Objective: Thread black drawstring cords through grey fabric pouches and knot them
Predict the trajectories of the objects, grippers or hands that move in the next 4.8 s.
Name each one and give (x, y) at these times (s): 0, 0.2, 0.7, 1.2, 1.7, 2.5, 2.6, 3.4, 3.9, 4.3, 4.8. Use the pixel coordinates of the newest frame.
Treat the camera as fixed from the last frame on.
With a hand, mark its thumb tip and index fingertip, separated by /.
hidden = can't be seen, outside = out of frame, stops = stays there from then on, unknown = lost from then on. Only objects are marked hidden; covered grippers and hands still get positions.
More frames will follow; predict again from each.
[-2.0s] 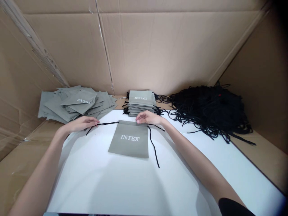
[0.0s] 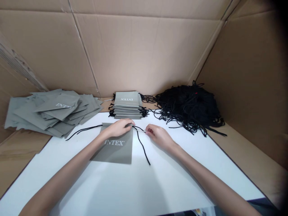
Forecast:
grey INTEX fabric pouch: (114, 145) (117, 146) (120, 145) (139, 117) (128, 121) (131, 133) (130, 133) (127, 134) (128, 134) (127, 133) (119, 137)
black drawstring cord: (139, 128) (140, 130) (141, 131) (142, 121) (144, 126) (153, 145) (152, 146) (147, 140) (145, 142) (144, 142) (151, 150)
black drawstring cord: (142, 146) (142, 145) (132, 134) (139, 130) (142, 137) (151, 160) (151, 160) (148, 158) (97, 140) (96, 141) (85, 151)
thin white threading needle: (146, 133) (146, 132) (149, 127) (157, 123) (195, 147) (171, 167) (171, 167) (171, 168) (171, 167) (164, 169) (164, 168)
left hand: (132, 126)/(135, 126) (132, 126)/(138, 129) (132, 125)/(136, 129) (129, 119)/(135, 119) (133, 130)/(138, 131) (137, 158)/(137, 152) (135, 159)/(136, 154) (133, 151)/(133, 158) (134, 149)/(135, 155) (131, 148)/(135, 151) (130, 152)/(145, 152)
right hand: (148, 132)/(147, 133) (148, 132)/(148, 133) (149, 126)/(147, 126) (163, 127)/(155, 126) (171, 143)/(160, 141) (161, 161)/(154, 161) (160, 161)/(153, 161) (159, 159)/(154, 160) (158, 161)/(151, 161) (156, 161)/(150, 163) (152, 161)/(148, 162)

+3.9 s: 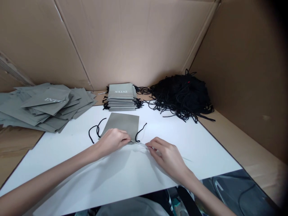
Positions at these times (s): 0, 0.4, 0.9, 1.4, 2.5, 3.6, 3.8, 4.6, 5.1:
grey INTEX fabric pouch: (122, 124) (121, 124) (113, 128) (121, 126) (122, 124) (118, 121) (125, 120) (126, 122) (127, 124)
black drawstring cord: (140, 131) (138, 130) (145, 137) (143, 142) (143, 145) (139, 130) (137, 126) (137, 131) (137, 132)
black drawstring cord: (91, 132) (89, 132) (79, 143) (128, 164) (146, 161) (135, 142) (135, 139) (136, 143) (136, 146)
thin white threading needle: (163, 151) (157, 153) (157, 153) (149, 140) (170, 137) (151, 128) (153, 132) (169, 139) (177, 142)
left hand: (129, 138)/(130, 144) (126, 137)/(129, 140) (125, 141)/(139, 140) (125, 141)/(134, 148) (125, 138)/(141, 136) (122, 133)/(133, 125) (120, 130)/(125, 119) (119, 131)/(118, 129) (119, 133)/(117, 133)
right hand: (152, 147)/(146, 147) (149, 147)/(144, 149) (146, 147)/(143, 149) (145, 140)/(142, 142) (152, 136)/(154, 143) (141, 128)/(144, 134) (142, 132)/(144, 137) (144, 136)/(146, 143) (146, 138)/(149, 148)

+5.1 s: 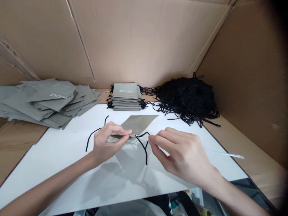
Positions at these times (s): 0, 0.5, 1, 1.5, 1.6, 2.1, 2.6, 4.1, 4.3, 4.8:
grey INTEX fabric pouch: (135, 125) (135, 124) (134, 124) (135, 124) (135, 124) (135, 125) (125, 124) (112, 118) (120, 125) (120, 124)
black drawstring cord: (145, 134) (145, 134) (145, 132) (145, 135) (145, 135) (143, 134) (135, 129) (134, 134) (139, 138) (127, 123)
black drawstring cord: (144, 148) (146, 146) (148, 145) (146, 146) (147, 146) (148, 149) (142, 144) (129, 142) (135, 145) (134, 135)
thin white threading needle: (189, 146) (189, 148) (187, 147) (189, 148) (190, 148) (186, 147) (162, 137) (149, 136) (163, 129) (156, 118)
left hand: (126, 133)/(125, 133) (127, 133)/(125, 133) (128, 133)/(126, 134) (128, 133)/(127, 134) (128, 133)/(127, 135) (131, 133)/(131, 134) (128, 132)/(131, 135) (121, 134)/(127, 138) (123, 133)/(128, 136) (119, 128)/(124, 132)
right hand: (156, 140)/(158, 150) (156, 140)/(160, 151) (155, 138)/(155, 146) (155, 139)/(158, 149) (156, 140)/(158, 149) (153, 139)/(154, 147) (141, 135)/(139, 139) (142, 134)/(145, 142) (145, 131)/(146, 137) (140, 122)/(138, 128)

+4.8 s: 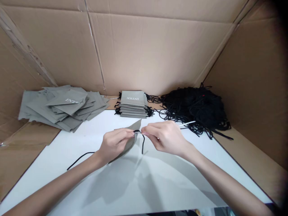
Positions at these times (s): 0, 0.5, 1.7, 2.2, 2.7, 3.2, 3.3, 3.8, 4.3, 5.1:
grey INTEX fabric pouch: (130, 131) (126, 116) (124, 117) (112, 115) (112, 121) (127, 130) (130, 123) (130, 126) (132, 130) (131, 143)
black drawstring cord: (137, 131) (134, 124) (138, 126) (136, 121) (136, 124) (136, 125) (135, 123) (137, 129) (142, 137) (139, 133)
black drawstring cord: (143, 143) (135, 137) (137, 138) (132, 139) (142, 140) (137, 140) (137, 142) (143, 143) (150, 140) (142, 142)
thin white threading needle: (166, 127) (154, 131) (154, 129) (145, 129) (160, 134) (157, 132) (157, 132) (160, 129) (163, 127) (163, 126)
left hand: (129, 135)/(133, 139) (125, 126)/(131, 126) (129, 131)/(134, 134) (126, 127)/(133, 126) (129, 133)/(132, 136) (124, 126)/(134, 125) (126, 127)/(133, 123) (128, 131)/(136, 133) (129, 135)/(135, 136) (135, 136)/(138, 136)
right hand: (150, 130)/(147, 136) (139, 127)/(139, 136) (141, 130)/(142, 139) (138, 127)/(137, 136) (142, 130)/(142, 138) (140, 130)/(139, 137) (141, 129)/(140, 136) (144, 131)/(146, 140) (146, 130)/(145, 135) (145, 131)/(142, 137)

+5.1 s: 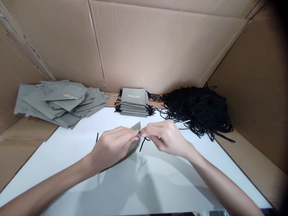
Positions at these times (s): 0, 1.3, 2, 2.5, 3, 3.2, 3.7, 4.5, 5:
grey INTEX fabric pouch: (130, 144) (118, 131) (131, 118) (134, 118) (131, 121) (135, 122) (121, 118) (121, 125) (116, 128)
black drawstring cord: (140, 134) (94, 133) (159, 128) (110, 116) (143, 128) (158, 134) (141, 125) (140, 120) (138, 128)
black drawstring cord: (143, 143) (140, 140) (147, 126) (153, 124) (152, 126) (145, 128) (136, 123) (133, 125) (133, 133)
thin white threading needle: (166, 127) (142, 130) hidden hidden hidden hidden hidden (147, 121) (116, 128)
left hand: (135, 137)/(138, 136) (135, 131)/(133, 131) (113, 121)/(108, 127) (109, 117)/(108, 119) unknown
right hand: (146, 131)/(143, 138) (135, 133)/(136, 134) (150, 116)/(154, 122) (152, 115)/(158, 122) (150, 116)/(157, 123) (144, 120)/(150, 127) (152, 121)/(151, 128) (147, 121)/(149, 129) (140, 127)/(143, 133)

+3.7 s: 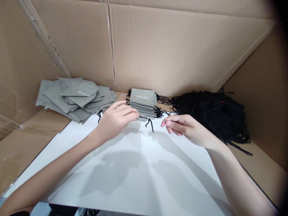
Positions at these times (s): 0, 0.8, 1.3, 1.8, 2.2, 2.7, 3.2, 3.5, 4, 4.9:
grey INTEX fabric pouch: (133, 117) (131, 123) (126, 126) (122, 124) (123, 124) (123, 124) (139, 125) (158, 128) (165, 142) (172, 142)
black drawstring cord: (152, 125) (150, 120) (147, 128) (146, 127) (146, 128) (146, 131) (164, 120) (126, 109) (139, 120) (148, 138)
black drawstring cord: (147, 124) (143, 125) (143, 133) (143, 131) (144, 132) (144, 135) (160, 134) (129, 132) (132, 133) (136, 150)
thin white threading needle: hidden (158, 122) (126, 126) (125, 125) (125, 126) (106, 123) (117, 111) (129, 108) (133, 119) (125, 137)
left hand: (135, 116)/(137, 119) (138, 122)/(140, 119) (139, 127)/(143, 131) (135, 125)/(142, 129) (137, 128)/(142, 131) (138, 130)/(144, 133) (133, 110)/(133, 106) (128, 114)/(130, 111) (128, 118)/(131, 121) (147, 135)/(147, 142)
right hand: (163, 122)/(161, 129) (157, 122)/(159, 130) (149, 128)/(152, 134) (154, 126)/(157, 134) (149, 128)/(153, 136) (148, 131)/(149, 134) (155, 122)/(155, 124) (185, 120)/(186, 126) (198, 135)/(197, 145) (194, 146)/(189, 137)

